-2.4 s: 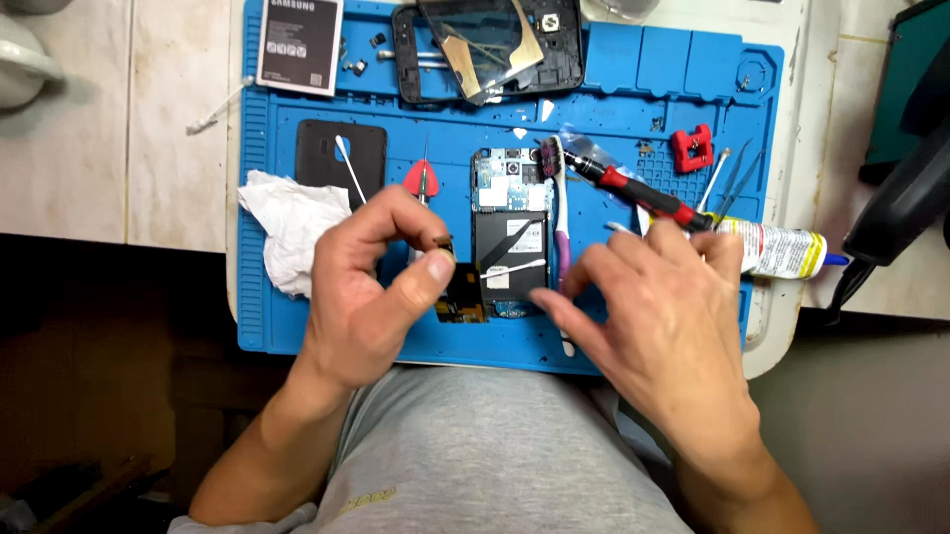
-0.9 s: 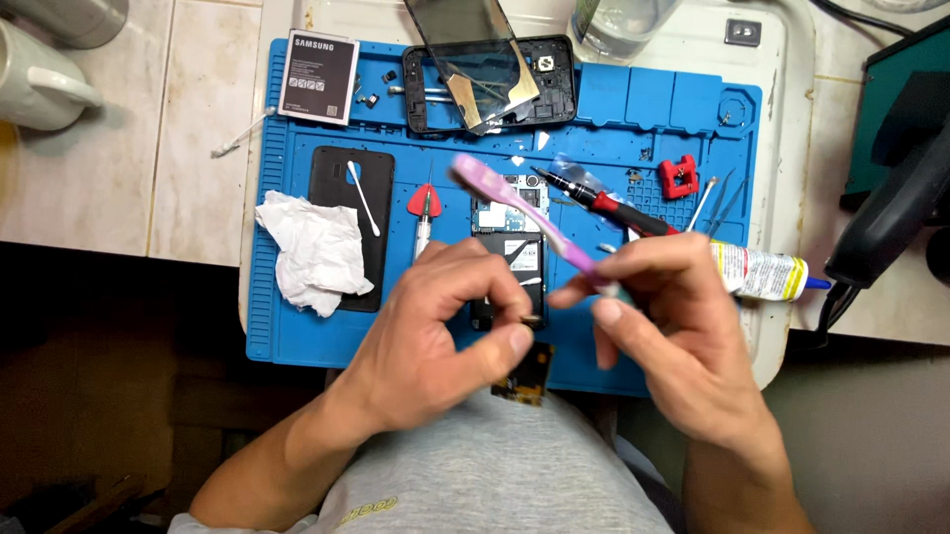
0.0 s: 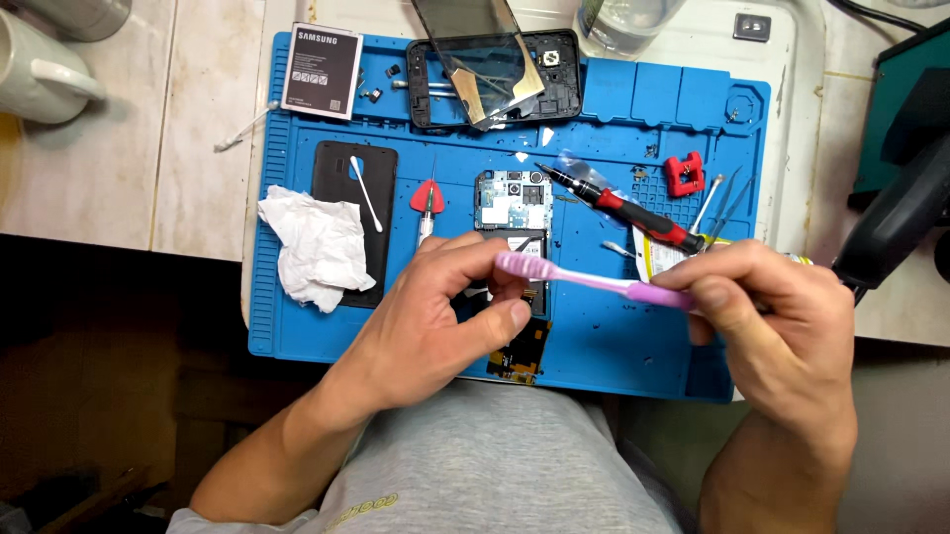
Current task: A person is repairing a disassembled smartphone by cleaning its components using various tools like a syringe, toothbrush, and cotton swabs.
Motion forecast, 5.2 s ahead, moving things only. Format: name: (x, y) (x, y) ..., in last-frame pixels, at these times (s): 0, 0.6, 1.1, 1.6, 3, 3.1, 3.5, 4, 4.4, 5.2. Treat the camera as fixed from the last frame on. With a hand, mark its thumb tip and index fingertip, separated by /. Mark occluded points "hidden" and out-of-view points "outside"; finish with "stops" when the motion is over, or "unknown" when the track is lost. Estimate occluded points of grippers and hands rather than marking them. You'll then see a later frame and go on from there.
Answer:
pink and white toothbrush: (616, 286) (653, 229) (553, 249) (556, 233) (600, 279) (593, 282) (588, 284) (606, 282) (577, 247) (595, 261)
black and gold flex cable: (521, 346) (521, 346) (542, 352) (517, 340) (486, 319) (495, 324) (496, 329) (484, 324) (452, 311) (458, 315)
left hand: (525, 303)/(537, 299) (527, 309)/(509, 319) (543, 325)/(528, 325) (528, 300)/(514, 307) (479, 274)/(476, 288) (488, 277)/(492, 282) (492, 284)/(498, 292) (480, 277)/(477, 290) (444, 268)/(442, 282) (450, 276)/(448, 289)
right hand: (702, 273)/(672, 281) (670, 288)/(648, 262) (561, 306)/(577, 317) (611, 288)/(575, 290) (641, 289)/(628, 297) (628, 292)/(618, 298) (623, 291)/(619, 303) (645, 289)/(636, 298) (602, 283)/(611, 269) (584, 352)/(589, 289)

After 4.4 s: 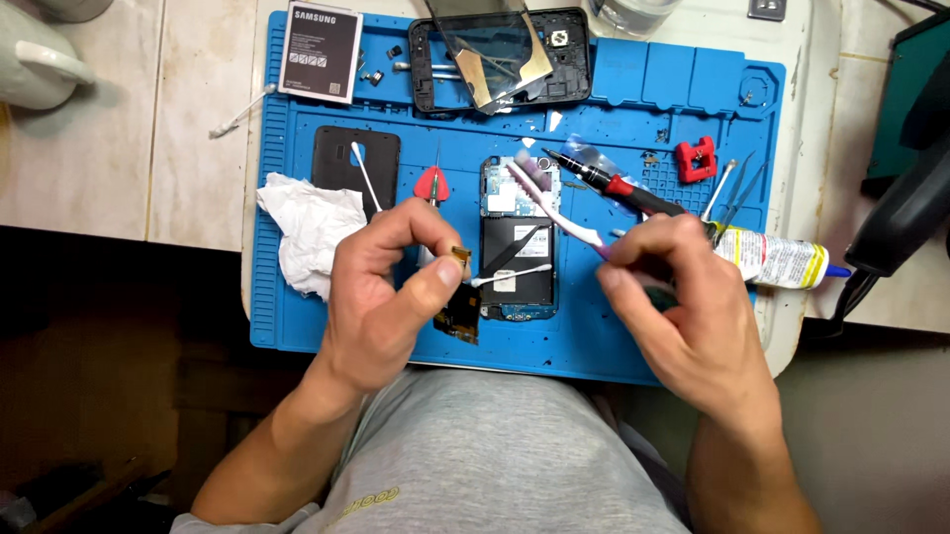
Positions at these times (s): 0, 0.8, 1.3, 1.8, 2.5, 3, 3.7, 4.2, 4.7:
pink and white toothbrush: (586, 237) (605, 244) stops
black and gold flex cable: (460, 304) (467, 308) (469, 305) (481, 317) (514, 327) (516, 330) (462, 287) (442, 259) (456, 254)
white cotton swab: (511, 274) (511, 274) (511, 274) (509, 281) (563, 286) (566, 301) (591, 274) (574, 266) (551, 274)
left hand: (452, 260)/(449, 274) (459, 268)/(455, 281) (461, 268)/(457, 280) (480, 274)/(465, 287) (517, 290)/(496, 305) (519, 292)/(499, 305) (451, 253)/(448, 263) (433, 223)/(429, 193) (430, 214)/(426, 192)
right hand: (611, 274)/(621, 260) (592, 345)/(597, 280) (565, 291)/(577, 259) (520, 274)/(535, 274) (577, 298)/(581, 298) (569, 304)/(578, 305) (607, 285)/(612, 279) (590, 273)/(598, 274) (567, 281)/(575, 289)

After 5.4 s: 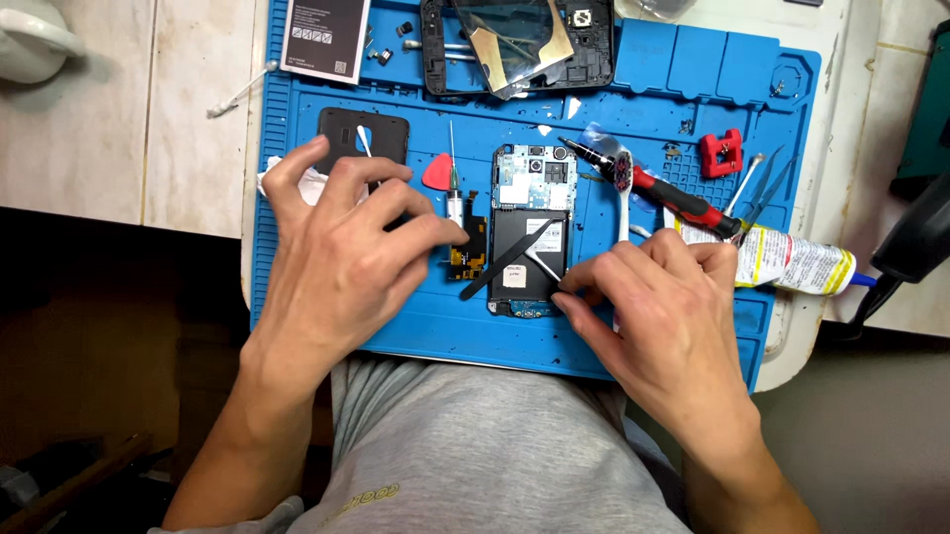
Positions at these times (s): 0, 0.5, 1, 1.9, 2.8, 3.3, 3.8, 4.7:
small syringe with green needle hub: (456, 215) (456, 215) (455, 234) (429, 217) (405, 197) (543, 239) (630, 201) (609, 190)
left hand: (424, 228)/(454, 233) (420, 195)/(443, 201) (438, 204)/(453, 214) (438, 281)/(458, 246) (452, 277)/(458, 229) (552, 327)/(572, 285) (535, 259)/(522, 258) (536, 253)/(513, 257)
right hand: (556, 291)/(575, 290) (548, 298)/(566, 281) (547, 299)/(563, 281) (545, 293)/(564, 275) (534, 304)/(548, 279) (585, 312)/(577, 267) (640, 231)/(675, 218) (635, 208)/(662, 214)

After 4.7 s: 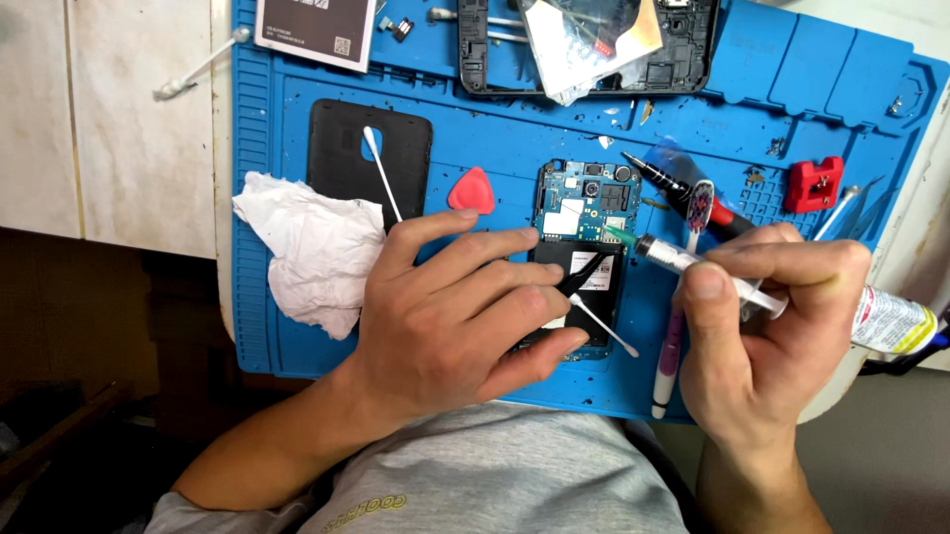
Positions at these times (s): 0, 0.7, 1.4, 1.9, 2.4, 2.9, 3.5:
pink and white toothbrush: (678, 300) (678, 300) (678, 300) (678, 300) (678, 300) (678, 300) (667, 319)
small syringe with green needle hub: (698, 270) (688, 265) (687, 264) (714, 243) (593, 339) (478, 269) (468, 292)
left hand: (585, 324)/(550, 314) (584, 313)/(552, 312) (579, 302)/(551, 310) (578, 312)/(553, 322) (580, 300)/(595, 318) (481, 232)/(472, 247) (455, 211)/(456, 274)
right hand: (708, 266)/(737, 271) (701, 259)/(722, 265) (699, 258)/(726, 264) (694, 297)/(749, 254) (579, 421)/(597, 348) (647, 345)/(715, 359) (652, 338)/(695, 360)

